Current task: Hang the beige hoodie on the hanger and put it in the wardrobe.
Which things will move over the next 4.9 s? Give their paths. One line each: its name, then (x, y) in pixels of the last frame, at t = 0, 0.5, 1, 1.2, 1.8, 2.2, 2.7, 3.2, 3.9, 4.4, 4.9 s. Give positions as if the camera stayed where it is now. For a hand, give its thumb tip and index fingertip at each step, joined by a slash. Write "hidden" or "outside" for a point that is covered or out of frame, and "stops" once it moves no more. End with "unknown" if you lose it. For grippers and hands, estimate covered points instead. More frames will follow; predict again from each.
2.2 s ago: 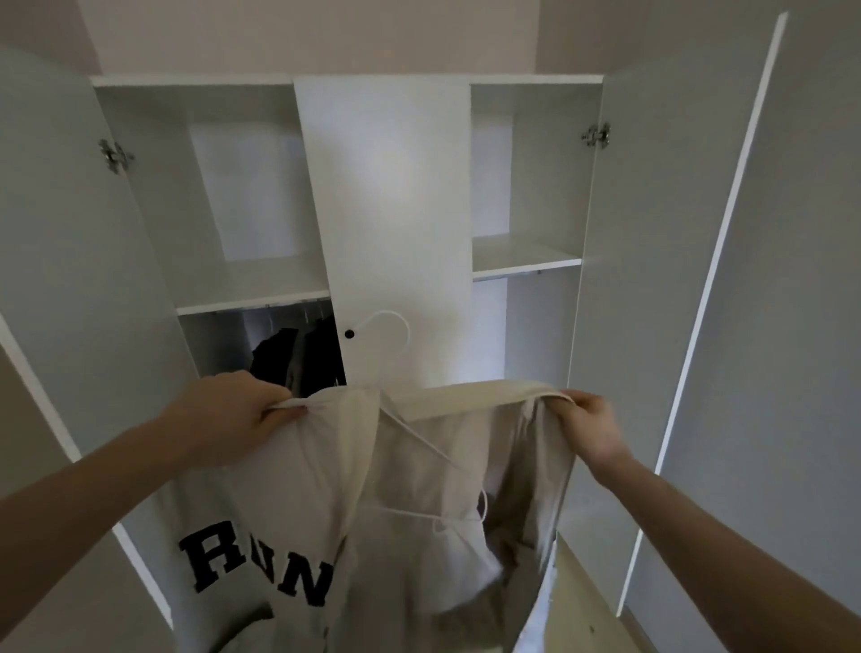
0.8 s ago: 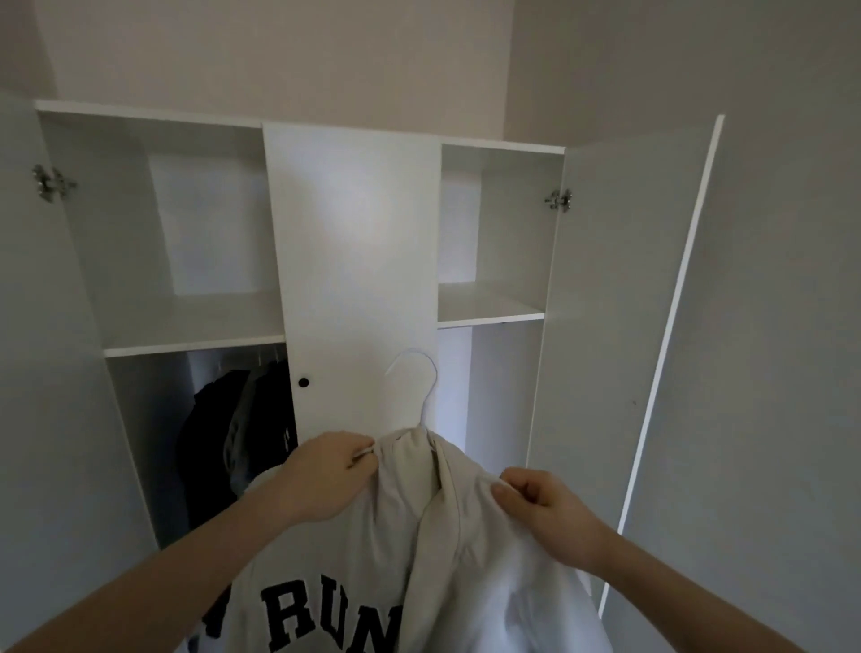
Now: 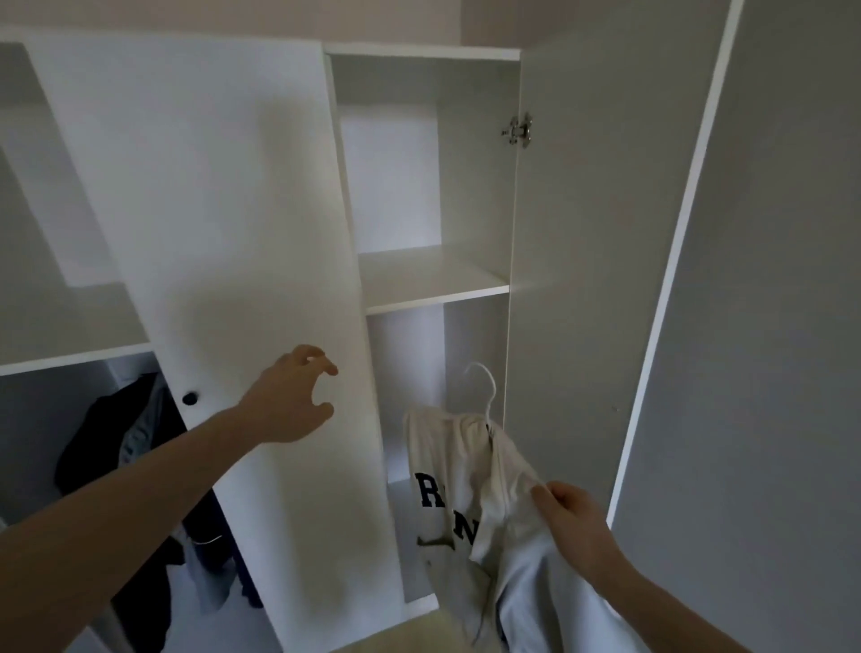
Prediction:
beige hoodie with black letters: (504, 539) (471, 455) (434, 436) (424, 420) (406, 399) (410, 411) (413, 428) (418, 447) stops
white clothes hanger: (488, 420) (466, 358) (429, 345) (417, 332) (403, 322) (401, 326) hidden hidden hidden hidden hidden
white wardrobe side door: (592, 296) (592, 296) (592, 296) (592, 296) (592, 296) (592, 296) (592, 296) (592, 296) (592, 296) (592, 296) (591, 319)
left hand: (330, 407)/(333, 372) (332, 318)/(340, 268) (359, 312)/(347, 264) (361, 312)/(347, 265) (361, 308)/(348, 265) (360, 307)/(348, 265) (356, 305)/(349, 267) (351, 311)/(348, 269) (405, 353)/(406, 307) (390, 365)/(391, 311) (351, 374)/(351, 320)
right hand: (535, 493)/(554, 518) (481, 409)/(482, 425) (444, 387)/(445, 396) (435, 369)/(434, 378) (413, 344)/(413, 355) (408, 365)/(410, 364) (405, 386)/(411, 381) (405, 409)/(409, 392) (567, 398)/(572, 367) (595, 379)/(603, 349) (608, 366)/(638, 353)

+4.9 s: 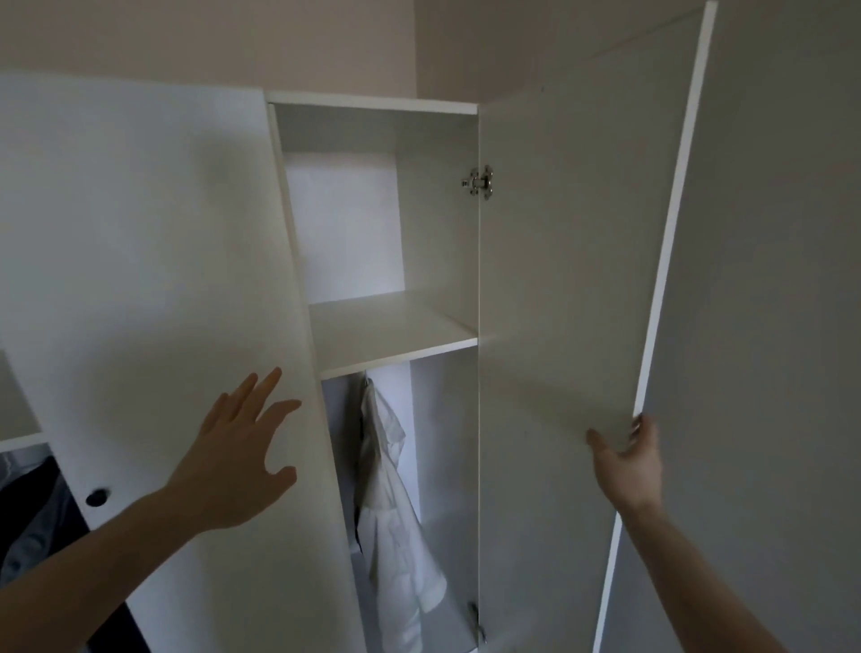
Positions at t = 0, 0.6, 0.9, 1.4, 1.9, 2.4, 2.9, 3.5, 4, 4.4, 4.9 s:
white wardrobe side door: (565, 370) (462, 347) (424, 325) (409, 322) (415, 352) (415, 352) (415, 352) hidden hidden hidden hidden
white wardrobe centre door: (168, 377) (168, 377) (168, 377) (168, 377) (168, 377) (195, 400) (162, 467) (287, 484) (296, 516) (296, 516) hidden
left hand: (297, 468)/(297, 399) (266, 454)/(271, 394) (205, 467)/(207, 410) (209, 452)/(211, 408) (135, 486)/(128, 456) (66, 484)/(69, 470) (103, 615)/(93, 609) (359, 606)/(326, 627) outside unknown
right hand: (594, 436)/(624, 419) (407, 465)/(431, 430) (315, 470)/(342, 419) (295, 459)/(323, 407) (252, 498)/(263, 447) (159, 568)/(159, 514) outside outside outside unknown

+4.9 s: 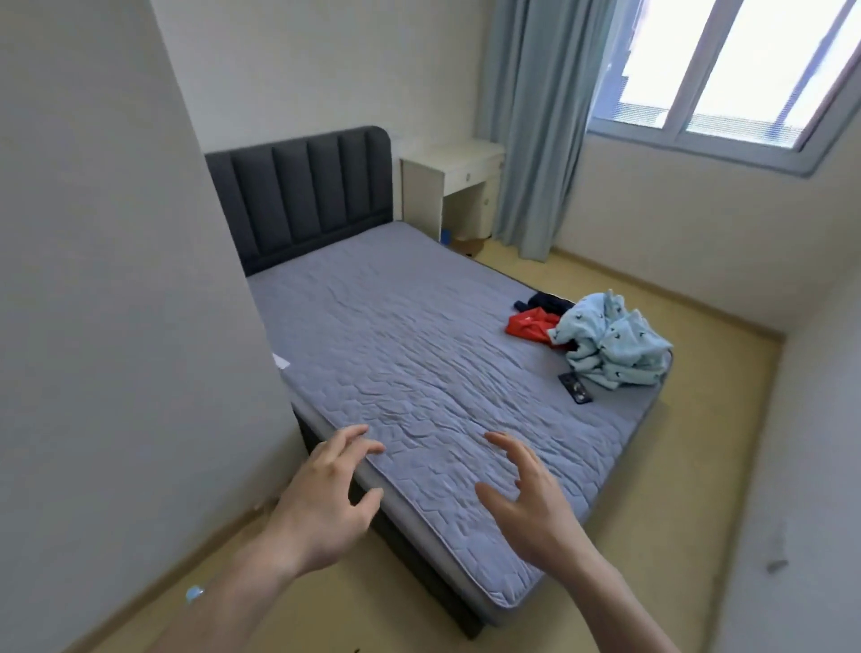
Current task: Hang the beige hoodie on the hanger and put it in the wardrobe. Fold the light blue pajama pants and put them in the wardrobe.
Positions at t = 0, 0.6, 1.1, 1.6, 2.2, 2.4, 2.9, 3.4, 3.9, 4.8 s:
light blue pajama pants: (626, 353) (626, 353) (626, 353) (626, 353) (626, 353) (626, 353) (629, 357) (639, 314) (651, 234) (556, 173)
left hand: (381, 488)/(385, 448) (563, 367)/(566, 344) (658, 327)/(654, 308) (609, 310)/(601, 297) (614, 295)/(605, 287) (612, 311)/(603, 305) (601, 340)/(594, 334) (620, 321)/(613, 312) (618, 304)/(606, 292) (592, 328)/(549, 337)
right hand: (478, 481)/(483, 433) (639, 387)/(647, 353) (723, 343)/(719, 318) (676, 303)/(668, 283) (666, 298)/(662, 293) (652, 317)/(654, 316) (635, 339)/(646, 353) (651, 277)/(656, 276) (694, 164)/(695, 161) outside

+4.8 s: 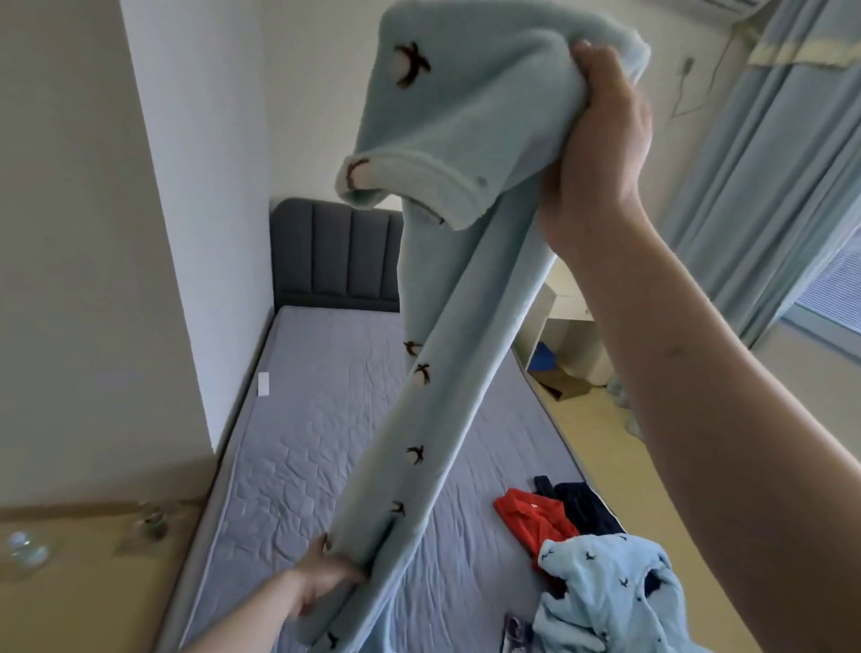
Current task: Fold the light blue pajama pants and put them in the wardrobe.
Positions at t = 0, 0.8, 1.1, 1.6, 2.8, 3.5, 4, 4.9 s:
light blue pajama pants: (451, 323) (349, 517) (351, 538) (374, 547) outside (374, 332) (392, 325) (358, 613)
left hand: (370, 583)/(342, 546) (353, 404)/(363, 420) (321, 411)/(342, 419) (326, 568)/(338, 557) (266, 599)/(252, 587) (289, 191)/(298, 192) (292, 295)/(313, 286) outside
right hand: (559, 66)/(550, 82) (351, 603)/(340, 499) (433, 462)/(405, 453) (425, 433)/(409, 423) (474, 583)/(470, 589) (498, 224)/(480, 216) (499, 297)/(483, 294) outside

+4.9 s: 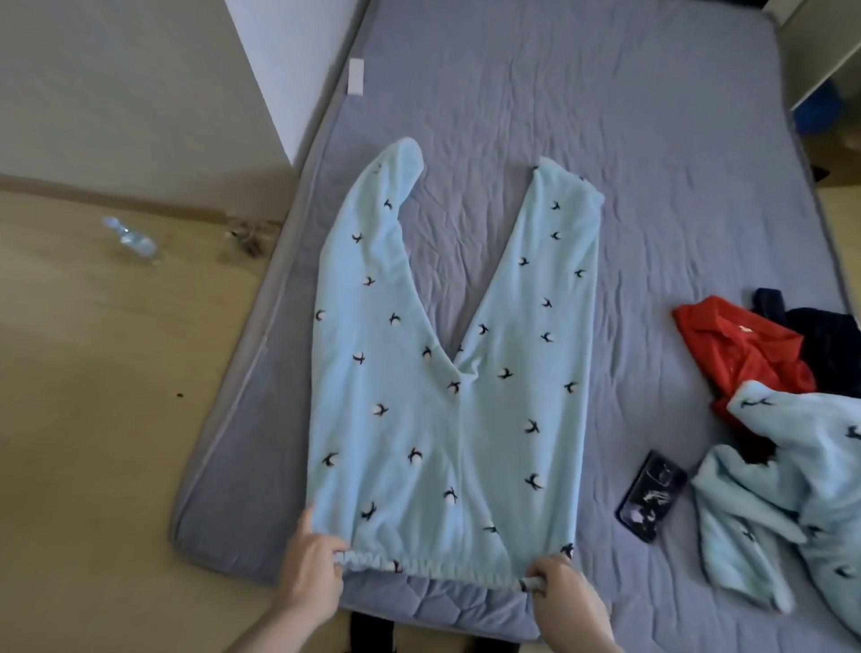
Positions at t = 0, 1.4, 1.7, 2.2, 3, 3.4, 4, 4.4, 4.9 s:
light blue pajama pants: (451, 404) (514, 373) (511, 358) (493, 335) (520, 323) (520, 323) (525, 332) (526, 331) (526, 325)
left hand: (342, 557)/(352, 547) (517, 552)/(531, 536) (421, 395)/(403, 371) (442, 368)/(371, 335) unknown
right hand: (537, 583)/(526, 577) (609, 543)/(596, 535) (545, 431)/(542, 417) (476, 348)/(487, 321) (527, 308)/(543, 280) (502, 269)/(499, 269) (567, 262)/(590, 274) (581, 277)/(588, 258) (526, 333)/(540, 311)

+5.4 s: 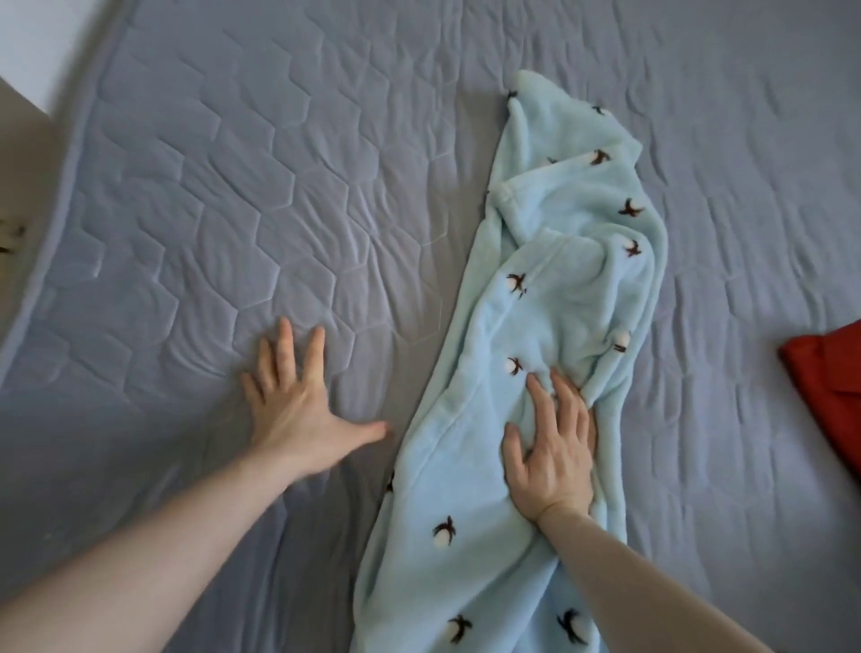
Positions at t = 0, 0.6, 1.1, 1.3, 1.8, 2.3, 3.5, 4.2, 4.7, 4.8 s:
light blue pajama pants: (525, 390) (537, 357) (540, 334) (538, 328) (544, 327) (527, 395) (518, 582) outside outside (586, 632)
right hand: (511, 424)/(533, 376) (550, 410)/(569, 362) (567, 209)/(628, 183) (606, 187)/(608, 196) (548, 337)/(589, 271) (469, 477)/(506, 420) outside outside outside outside

